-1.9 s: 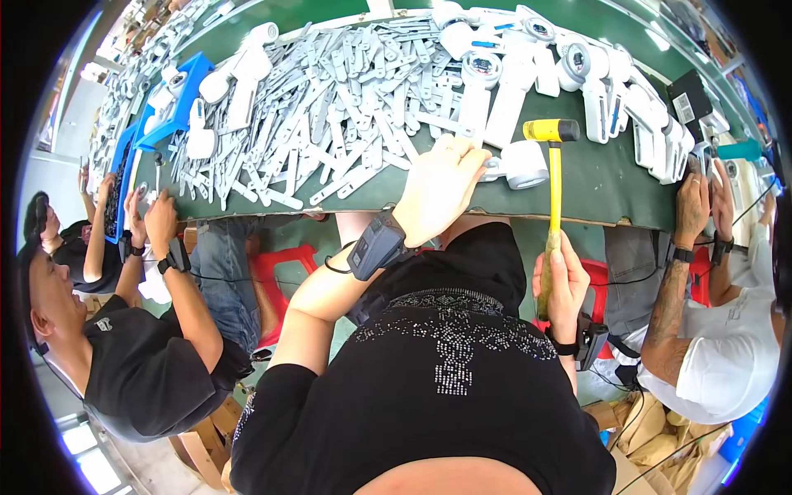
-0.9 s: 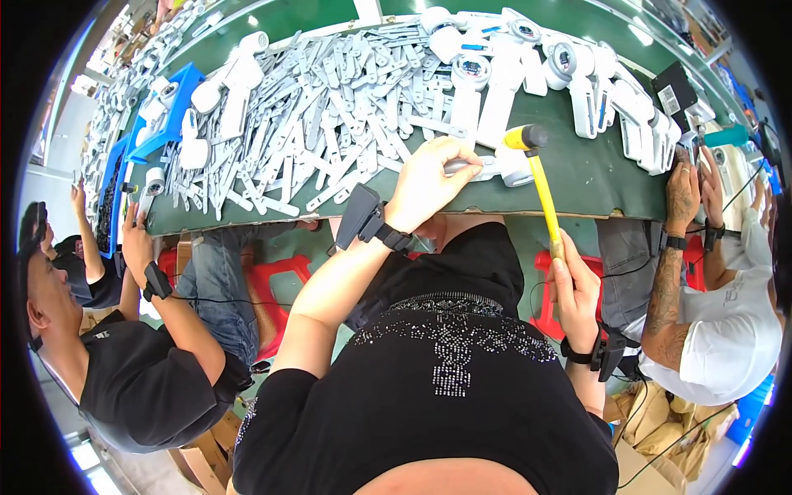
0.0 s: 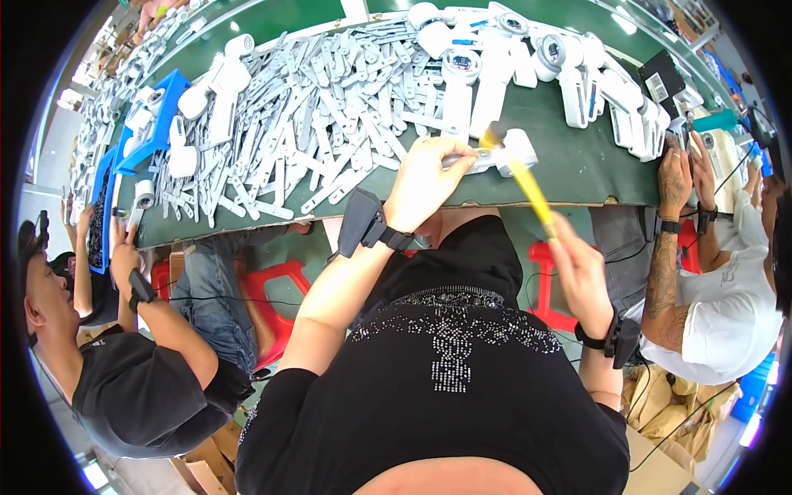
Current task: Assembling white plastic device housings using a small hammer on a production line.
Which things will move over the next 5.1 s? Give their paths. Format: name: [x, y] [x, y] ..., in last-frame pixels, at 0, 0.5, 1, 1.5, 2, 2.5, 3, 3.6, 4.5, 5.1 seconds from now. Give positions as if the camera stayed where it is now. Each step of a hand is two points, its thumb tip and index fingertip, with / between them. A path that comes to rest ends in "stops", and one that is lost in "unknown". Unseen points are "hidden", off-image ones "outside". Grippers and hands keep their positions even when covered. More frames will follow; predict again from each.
yellow-handled mallet: [528, 188] [542, 188] [567, 175] [519, 195] [497, 203] [491, 207] [499, 206] [532, 198] [553, 152] [557, 161]
white handheld fan housing: [493, 156] [490, 161] [488, 159] [487, 161] [484, 163] [485, 159] [489, 160] [490, 160] [318, 16] outside
grey plastic cover strip: [465, 157] [466, 159] [460, 166] [459, 168] [453, 171] [461, 166] [457, 172] [466, 168] hidden hidden
left hand: [469, 164]/[468, 154] [470, 165]/[468, 157] [452, 183]/[439, 167] [456, 183]/[441, 169] [455, 185]/[437, 173] [456, 186]/[438, 177] [454, 188]/[439, 176] [456, 183]/[448, 162] [318, 9]/[324, 13] outside
right hand: [556, 243]/[556, 213] [559, 243]/[561, 213] [563, 256]/[565, 221] [538, 262]/[537, 227] [527, 262]/[526, 227] [529, 268]/[526, 236] [525, 265]/[523, 233] [553, 249]/[554, 221] [560, 206]/[557, 181] [559, 212]/[557, 189]

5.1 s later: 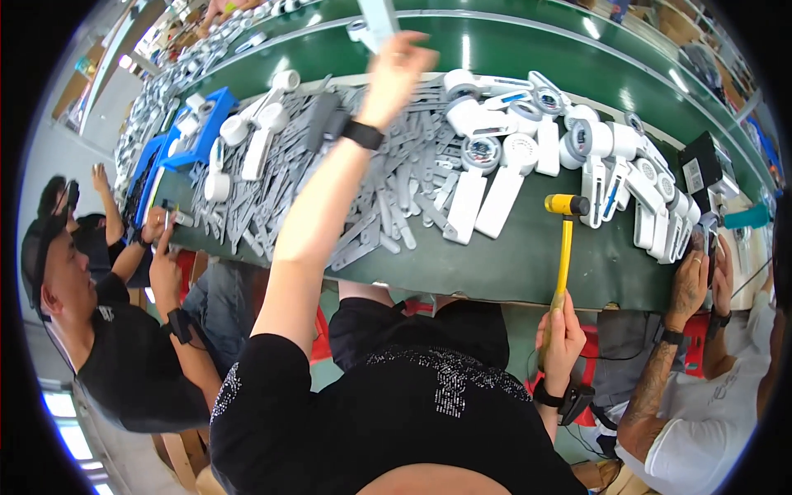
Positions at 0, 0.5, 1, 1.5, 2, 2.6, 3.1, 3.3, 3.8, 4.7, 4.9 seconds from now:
yellow-handled mallet: [566, 257] [580, 279] [616, 295] [597, 285] [578, 266] [573, 265] [564, 266] [571, 274] [571, 292] [533, 288] [537, 286]
white handheld fan housing: [505, 121] [505, 107] [502, 255] [491, 246] [491, 246] [491, 246] [491, 246] [491, 246] [501, 239] stops
grey plastic cover strip: hidden hidden hidden hidden hidden [346, 229] [350, 224] [368, 231] [485, 235] [480, 239] [476, 243]
left hand: [423, 63]/[406, 36] [518, 126]/[502, 110] [487, 268]/[478, 253] [407, 259]/[378, 231] [369, 226]/[313, 186] [338, 216]/[323, 184] [339, 233]/[337, 227] [379, 234]/[376, 221] [481, 242]/[482, 234] stops
right hand: [555, 311]/[559, 286] [567, 329]/[572, 304] [600, 328]/[604, 300] [583, 319]/[587, 290] [566, 307]/[569, 281] [561, 310]/[564, 284] [552, 316]/[557, 288] [557, 326]/[563, 298] [555, 339]/[562, 311] [535, 342]/[541, 315] [541, 342]/[546, 315]

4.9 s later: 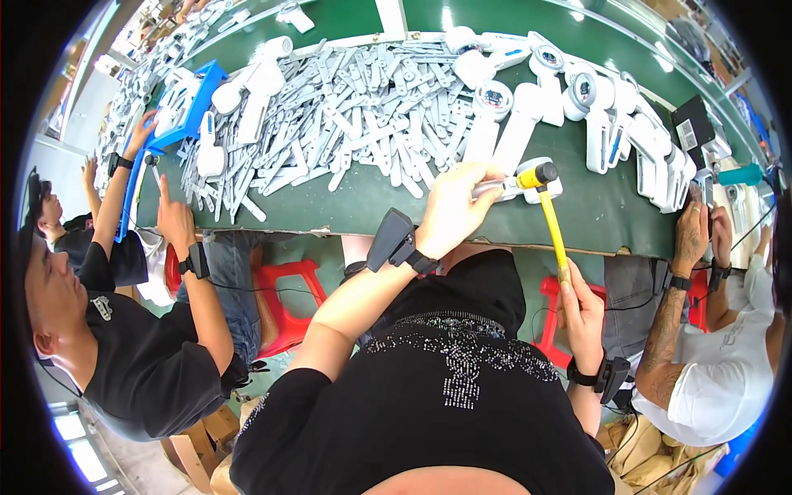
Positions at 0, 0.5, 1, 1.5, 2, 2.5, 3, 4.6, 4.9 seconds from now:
yellow-handled mallet: [553, 229] [571, 220] [566, 220] [538, 239] [511, 242] [537, 239] [529, 242] [566, 220] [569, 223]
white handheld fan housing: [517, 184] [517, 185] [511, 188] [503, 197] [504, 196] [504, 196] [506, 192] hidden hidden
grey plastic cover strip: [493, 186] [497, 186] [490, 191] [475, 202] [472, 204] [476, 202] [473, 199] hidden hidden
left hand: [498, 190]/[503, 174] [498, 191]/[499, 183] [492, 198]/[488, 185] [468, 216]/[460, 201] [468, 215]/[457, 201] [470, 216]/[462, 201] [471, 216]/[464, 201] [295, 173]/[292, 166] [287, 177]/[281, 171]
right hand: [563, 285]/[565, 258] [577, 279]/[581, 249] [575, 279]/[578, 251] [553, 300]/[555, 267] [533, 296]/[533, 263] [546, 299]/[549, 268] [544, 303]/[548, 272] [565, 266]/[565, 241] [565, 268]/[566, 241]

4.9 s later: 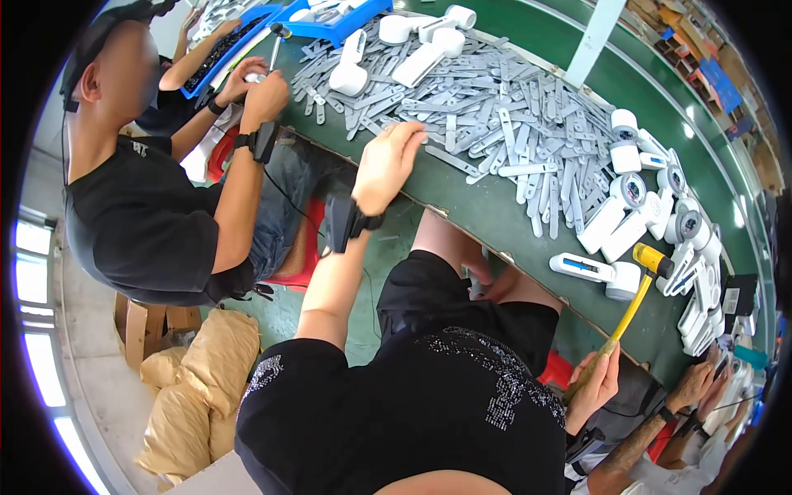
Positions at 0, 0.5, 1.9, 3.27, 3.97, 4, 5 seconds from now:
yellow-handled mallet: [625, 322] [625, 324] [609, 317] [609, 312] [595, 309] [597, 309] [579, 317]
grey plastic cover strip: [427, 135] [590, 253] [594, 268] [578, 265] stops
left hand: [428, 141]/[424, 131] [577, 252]/[587, 241] [584, 267]/[597, 259] [563, 275]/[564, 255] [572, 275]/[568, 258] [571, 276]/[568, 260] [564, 276]/[560, 258]
right hand: [604, 356]/[613, 334] [597, 366]/[610, 345] [593, 367]/[608, 346] [604, 369]/[615, 343] [589, 368]/[598, 347] [590, 370]/[600, 348] [574, 371]/[588, 345]

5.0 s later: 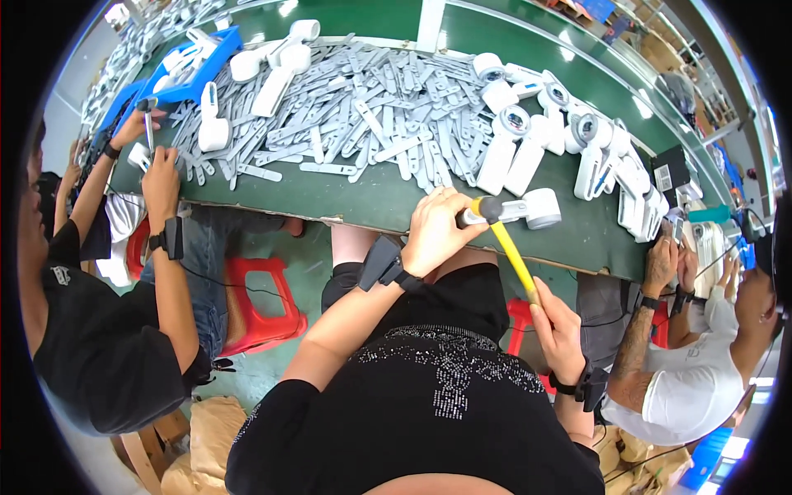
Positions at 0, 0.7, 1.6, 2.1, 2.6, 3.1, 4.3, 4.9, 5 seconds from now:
yellow-handled mallet: [514, 257] [585, 241] [589, 242] [587, 250] [576, 239] [567, 231] [566, 244] [535, 242] [542, 237]
white handheld fan housing: [514, 210] [515, 206] [377, 9] stops
white handheld fan housing: [528, 155] [528, 155] [528, 155] [539, 169] [520, 195] [502, 199] [513, 194] stops
left hand: [481, 227]/[471, 212] [478, 206]/[491, 186] [497, 96]/[481, 82] [519, 195]/[520, 158] [483, 221]/[500, 186] [432, 171]/[435, 151] [491, 197]/[497, 184] [489, 200]/[495, 188] [488, 199]/[492, 190]
right hand: [533, 308]/[535, 279] [571, 288]/[576, 262] [576, 283]/[580, 264] [572, 293]/[576, 269] [563, 287]/[565, 264] [558, 278]/[559, 255] [559, 290]/[561, 266] [544, 292]/[548, 265] [549, 289]/[554, 261]

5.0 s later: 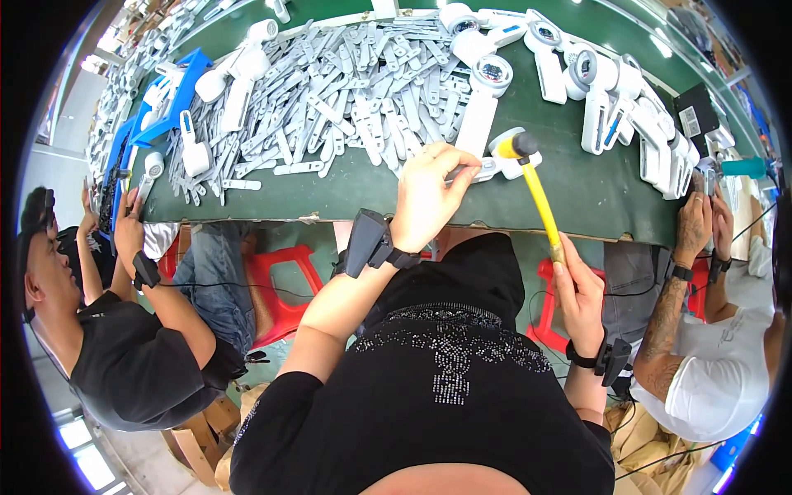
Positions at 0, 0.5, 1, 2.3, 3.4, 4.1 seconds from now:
yellow-handled mallet: [542, 207] [542, 201] [541, 204] [487, 224] [579, 198] [545, 190]
left hand: [470, 171]/[473, 160] [470, 169]/[471, 162] [458, 190]/[447, 168] [453, 194]/[440, 153] [387, 173]/[393, 169] [268, 187]/[253, 179]
right hand: [554, 266]/[559, 234] [562, 262]/[565, 229] [558, 273]/[565, 236] [524, 282]/[523, 247] [580, 251]/[581, 225] [549, 242]/[551, 214]

